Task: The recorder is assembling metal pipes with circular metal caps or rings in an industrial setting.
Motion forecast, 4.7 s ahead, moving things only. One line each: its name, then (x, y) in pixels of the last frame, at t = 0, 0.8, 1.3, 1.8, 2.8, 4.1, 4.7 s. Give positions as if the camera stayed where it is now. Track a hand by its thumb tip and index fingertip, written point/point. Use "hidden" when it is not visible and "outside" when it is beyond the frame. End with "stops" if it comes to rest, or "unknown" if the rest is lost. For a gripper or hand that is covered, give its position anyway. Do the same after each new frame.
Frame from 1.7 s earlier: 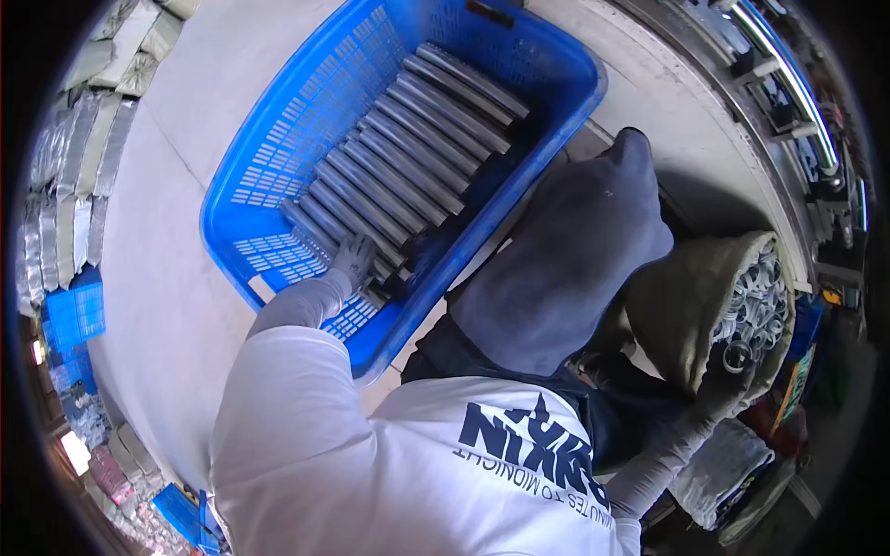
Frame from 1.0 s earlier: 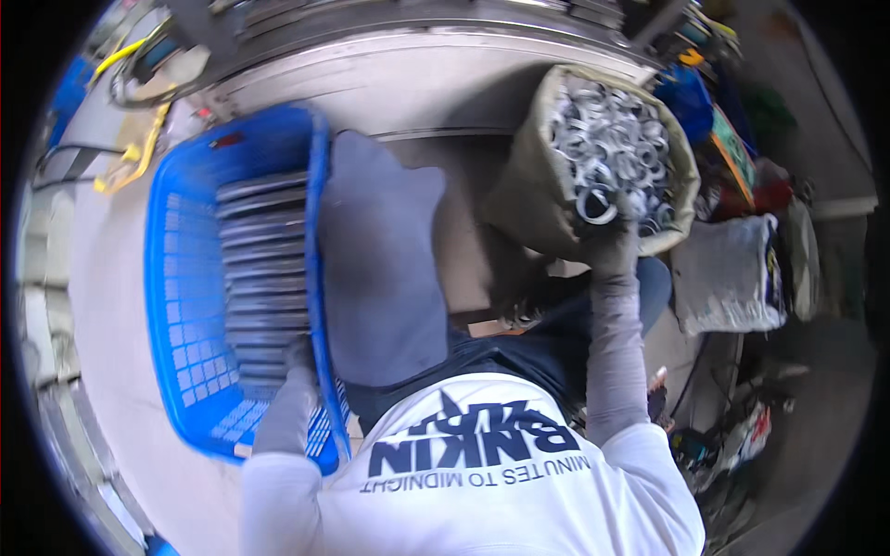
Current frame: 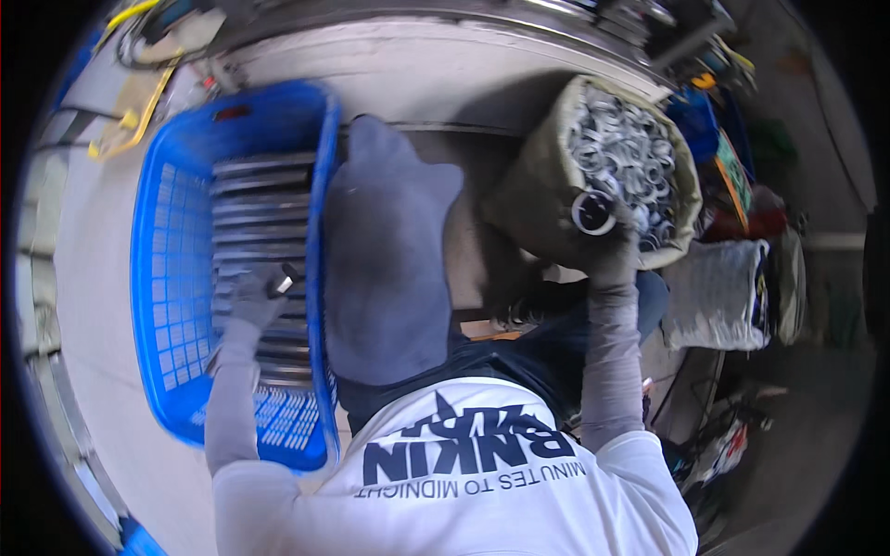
shiny steel pipe: (257, 309) (494, 229) (480, 227) (507, 167) (516, 210) (483, 210) outside
threaded metal ring: (592, 213) (582, 232) (564, 230) (614, 224) (322, 222) (282, 257) outside
threaded metal ring: hidden hidden hidden hidden (604, 191) (536, 190) (575, 44)
left hand: (284, 299)/(278, 272) (482, 253)/(502, 199) (484, 256)/(507, 201) (482, 262)/(476, 216) (464, 231)/(479, 182) (422, 238)/(435, 181) outside
right hand: (581, 219)/(590, 189) (564, 215)/(541, 200) (541, 218)/(532, 203) (588, 202)/(571, 192) (614, 194)/(617, 167) (566, 409)/(551, 363) (581, 363)/(580, 327)

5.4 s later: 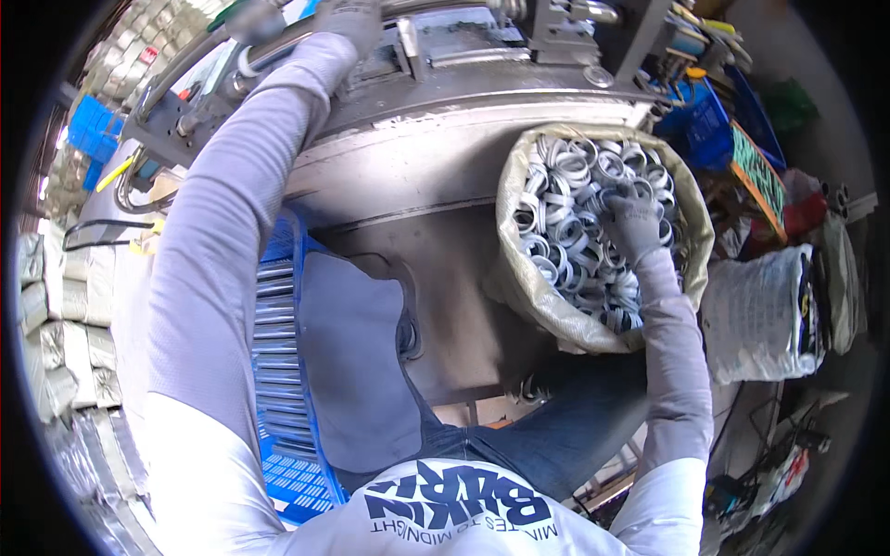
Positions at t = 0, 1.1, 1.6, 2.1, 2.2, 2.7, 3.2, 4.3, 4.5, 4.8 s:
shiny steel pipe: (341, 28) (288, 77) stops
shiny steel pipe: hidden hidden (337, 395) (291, 374) (295, 367) (309, 369) (243, 299) (366, 357) (376, 356) (353, 306)
threaded metal ring: (248, 63) hidden hidden hidden hidden hidden (238, 90) stops
threaded metal ring: hidden (557, 295) (547, 305) (515, 331) (518, 331) (504, 339) (512, 317) (491, 344) (504, 337) (526, 314)
left hand: (360, 8)/outside (312, 425)/(311, 416) (346, 398)/(343, 386) (285, 369)/(257, 348) (288, 364)/(262, 341) (317, 364)/(318, 356) (264, 333)/(249, 306) (411, 378)/(413, 324) (425, 384)/(420, 346) (330, 329)/(312, 291)
right hand: (605, 213)/(610, 199) (556, 308)/(569, 260) (525, 318)/(535, 278) (542, 301)/(489, 302) (541, 301)/(491, 300) (520, 342)/(501, 309) (508, 319)/(504, 284) (500, 323)/(483, 315) (518, 319)/(499, 308) (515, 307)/(520, 276)

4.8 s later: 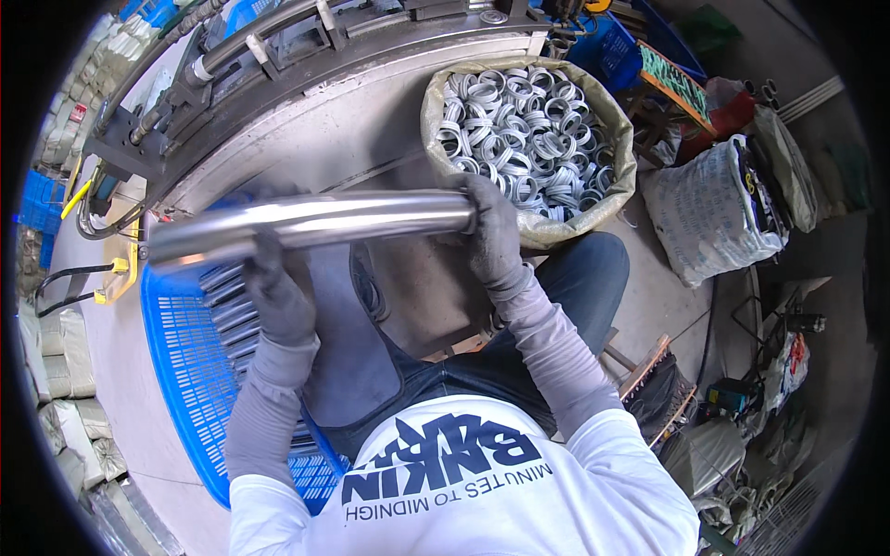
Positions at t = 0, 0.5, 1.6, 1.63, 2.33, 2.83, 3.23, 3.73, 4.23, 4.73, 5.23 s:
shiny steel pipe: (313, 222) (340, 265) (329, 264) (328, 265) (312, 259) (301, 254) (298, 244) (318, 235) (320, 250) (326, 258) (328, 255)
threaded metal ring: (470, 211) (225, 326) (223, 322) (219, 327) (206, 319) (198, 313) (191, 290) (207, 281) (210, 312) (217, 329) (219, 323)
threaded metal ring: hidden hidden (453, 213) (445, 208) (434, 200) (427, 194) (425, 191) (438, 186) (439, 192) stops
left hand: (294, 242)/(275, 212) (360, 271)/(354, 224) (357, 286)/(347, 236) (352, 287)/(341, 236) unknown
right hand: (459, 206)/(458, 180) (522, 186)/(531, 168) (451, 197)/(441, 181) (457, 190)/(447, 172) (465, 119)/(474, 112) (530, 157)/(543, 137) (451, 115)/(450, 78) (466, 108)/(463, 92) (540, 172)/(540, 150) (538, 169)/(557, 139) (531, 179)/(534, 142)

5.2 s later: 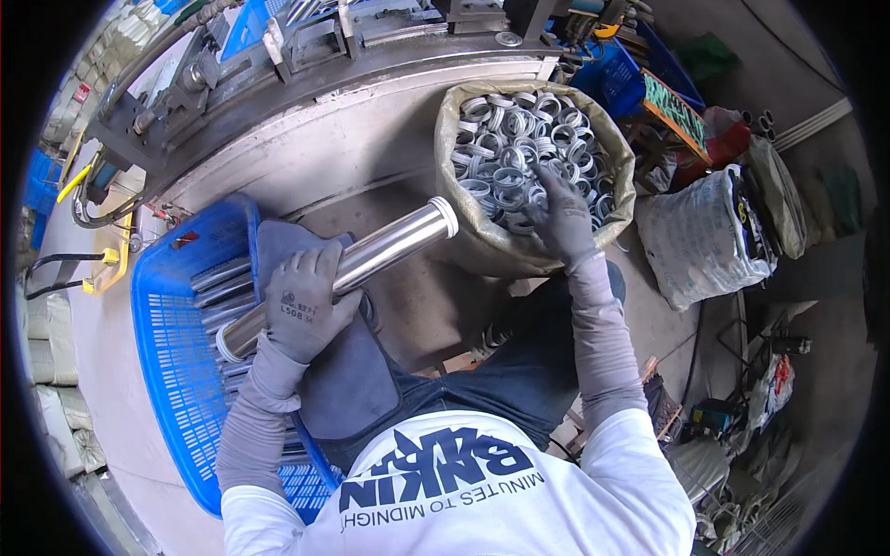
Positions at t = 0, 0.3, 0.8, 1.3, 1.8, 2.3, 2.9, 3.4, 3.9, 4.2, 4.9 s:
shiny steel pipe: (341, 275) (351, 273) (351, 272) (292, 4) (288, 23) (242, 55) stops
shiny steel pipe: hidden hidden hidden hidden hidden hidden (310, 428) (220, 332) (338, 292) (336, 294) (328, 254)
threaded metal ring: (228, 342) (236, 342) (237, 329) (183, 67) (195, 74) hidden hidden hidden (214, 66) stops
threaded metal ring: (445, 217) (449, 220) (449, 229) outside outside outside hidden hidden hidden hidden hidden
threaded metal ring: hidden (542, 205) (534, 206) (544, 215) (534, 214) (555, 196) (520, 203) (471, 233) (457, 252) (453, 255) (484, 236)
left hand: (351, 295)/(339, 246) (351, 299)/(338, 247) (340, 305)/(334, 252) (309, 20)/outside (302, 34)/(313, 0) (247, 361)/(240, 352) (316, 423)/(312, 417) (238, 350)/(217, 328) (382, 306)/(377, 247) (384, 309)/(380, 249) (297, 310)/(289, 260)
right hand: (533, 204)/(537, 168) (574, 192)/(538, 164) (548, 189)/(516, 175) (568, 196)/(536, 184) (545, 206)/(527, 187) (543, 199)/(566, 171) (530, 198)/(521, 171) (490, 207)/(455, 201) (448, 237)/(434, 228) (451, 237)/(432, 234) (458, 232)/(456, 210)

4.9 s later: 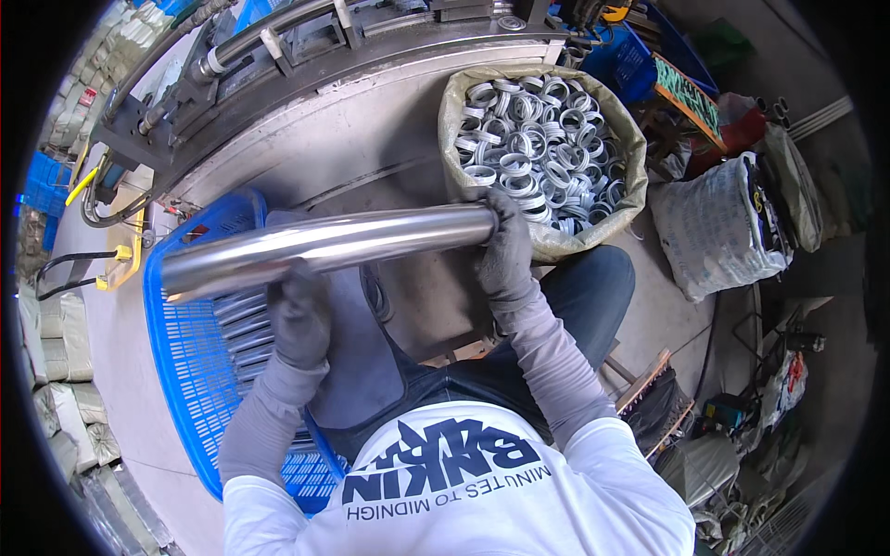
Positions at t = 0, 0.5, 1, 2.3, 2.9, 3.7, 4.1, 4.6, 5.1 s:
shiny steel pipe: (334, 240) (349, 247) (344, 256) (331, 266) (291, 133) (306, 3) (282, 21) stops
threaded metal ring: (492, 222) (241, 315) (233, 311) (230, 335) (199, 238) (217, 55) hidden hidden hidden
threaded metal ring: hidden hidden (477, 222) (448, 211) (450, 114) outside outside outside hidden
threaded metal ring: hidden hidden hidden (524, 164) (550, 180) (530, 192) (566, 188) (539, 188) (497, 214)
left hand: (301, 296)/(295, 247) (373, 265)/(361, 219) (378, 275)/(372, 233) (357, 290)/(346, 242) (339, 198)/(328, 146) (327, 14)/outside (262, 202)/(264, 183) (313, 369)/(312, 358) (304, 357)/(297, 343)
right hand: (465, 218)/(464, 196) (514, 179)/(519, 161) (480, 210)/(453, 190) (524, 177)/(524, 180) (565, 177)/(546, 157) (519, 205)/(526, 177) (573, 183)/(564, 161) (525, 205)/(526, 166) (508, 212)/(499, 184)

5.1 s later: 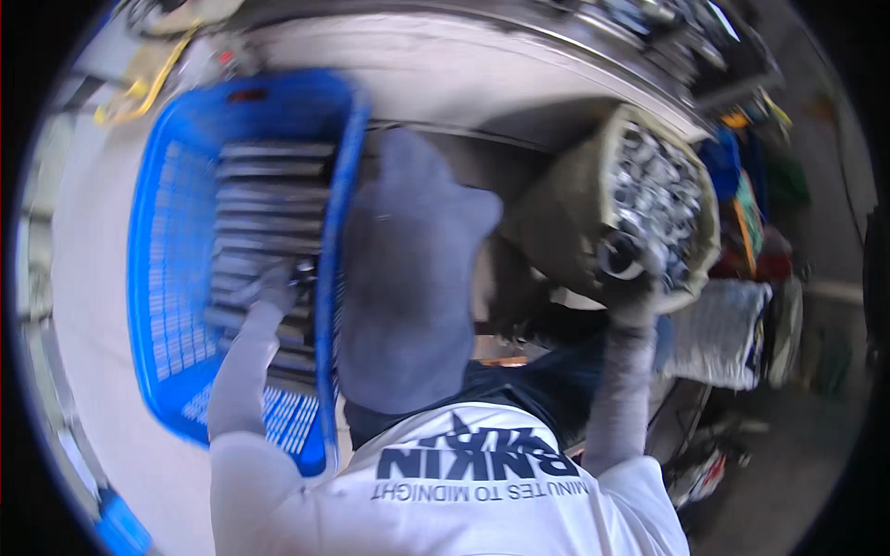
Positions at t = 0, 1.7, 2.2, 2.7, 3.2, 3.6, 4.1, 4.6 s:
shiny steel pipe: (278, 282) (495, 147) (519, 240) (518, 244) (505, 245) (496, 241) (481, 235) (498, 201)
threaded metal ring: (620, 254) (593, 247) (355, 259) (344, 248) (338, 243) (330, 248) (310, 259) (321, 224)
threaded metal ring: hidden hidden hidden (627, 260) (616, 262) (602, 247) (598, 233) (616, 212)
left hand: (300, 283)/(297, 264) (470, 180)/(474, 124) (513, 257)/(547, 205) (511, 268)/(540, 215) (508, 273)/(538, 219) (500, 266)/(534, 209) (468, 256)/(493, 199) (485, 228)/(522, 164)
right hand: (637, 262)/(630, 228) (602, 237)/(612, 208) (619, 236)/(642, 208) (634, 253)/(624, 224) (638, 247)/(612, 228) (620, 234)/(605, 217) (624, 251)/(629, 242) (668, 257)/(662, 221)

